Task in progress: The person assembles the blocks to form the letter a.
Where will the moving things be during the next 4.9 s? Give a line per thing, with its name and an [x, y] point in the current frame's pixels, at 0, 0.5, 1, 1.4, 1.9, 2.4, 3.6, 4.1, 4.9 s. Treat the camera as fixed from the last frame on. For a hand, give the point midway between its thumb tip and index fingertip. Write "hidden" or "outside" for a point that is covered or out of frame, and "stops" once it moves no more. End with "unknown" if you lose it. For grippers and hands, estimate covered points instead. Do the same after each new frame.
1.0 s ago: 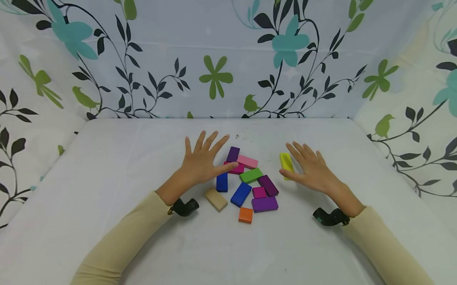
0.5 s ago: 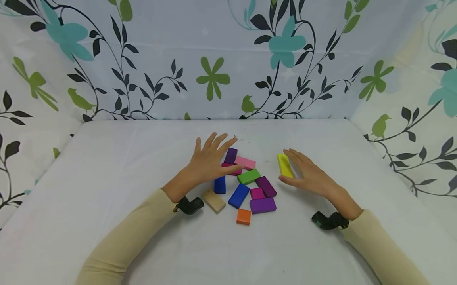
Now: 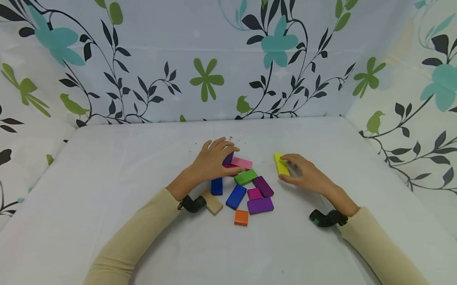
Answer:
light pink block: [242, 163] [242, 163] [242, 164] [241, 163] [240, 162] [240, 161] [240, 159] [240, 155] [248, 152]

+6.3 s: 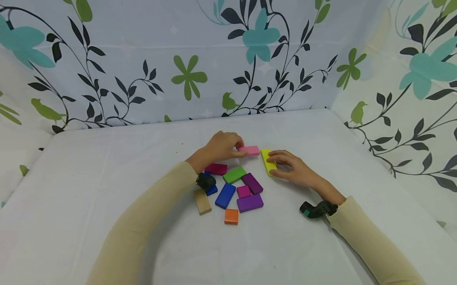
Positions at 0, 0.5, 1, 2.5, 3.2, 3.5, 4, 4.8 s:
left hand: [240, 152] [241, 156] [240, 157] [240, 153] [235, 153] [232, 156] [227, 161] [220, 170]

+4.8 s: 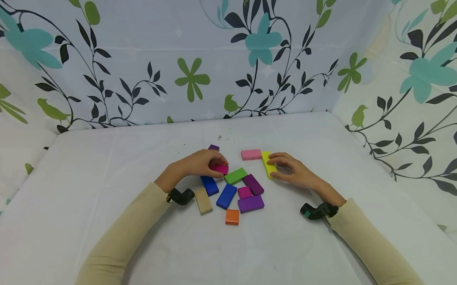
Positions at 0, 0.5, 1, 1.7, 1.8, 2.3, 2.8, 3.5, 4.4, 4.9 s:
long magenta block: [219, 169] [221, 166] [225, 162] [226, 165] [225, 166] [226, 164] [228, 163] [230, 161] stops
left hand: [221, 170] [222, 167] [224, 161] [224, 164] [222, 165] [221, 165] [221, 165] [225, 163] stops

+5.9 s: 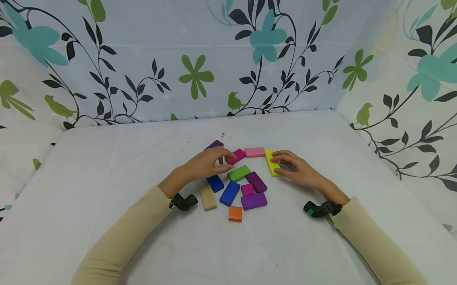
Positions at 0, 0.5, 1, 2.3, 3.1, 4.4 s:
small square magenta block: [248, 190] [248, 190] [248, 190] [248, 192] [248, 189] [263, 188]
left hand: [229, 165] [239, 171] [247, 182] [245, 193] [247, 191] [262, 189]

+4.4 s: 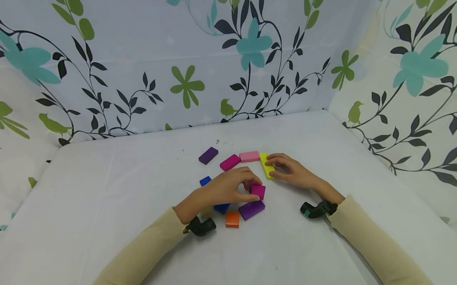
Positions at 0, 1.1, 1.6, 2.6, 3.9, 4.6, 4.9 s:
small square magenta block: [258, 192] [273, 188] [273, 189] [271, 187] [273, 183] stops
left hand: [256, 192] [270, 189] [270, 190] [265, 188] [267, 184] [264, 186] [260, 185]

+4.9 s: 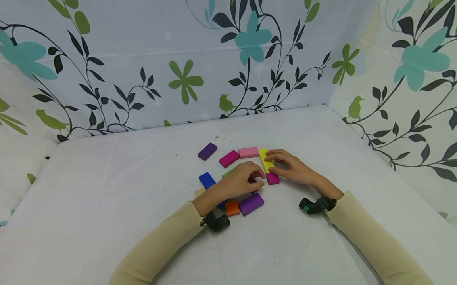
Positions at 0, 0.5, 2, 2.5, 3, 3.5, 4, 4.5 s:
left hand: [259, 182] [253, 182] [250, 185] [249, 184] [251, 184] [252, 183] [252, 184] [249, 182]

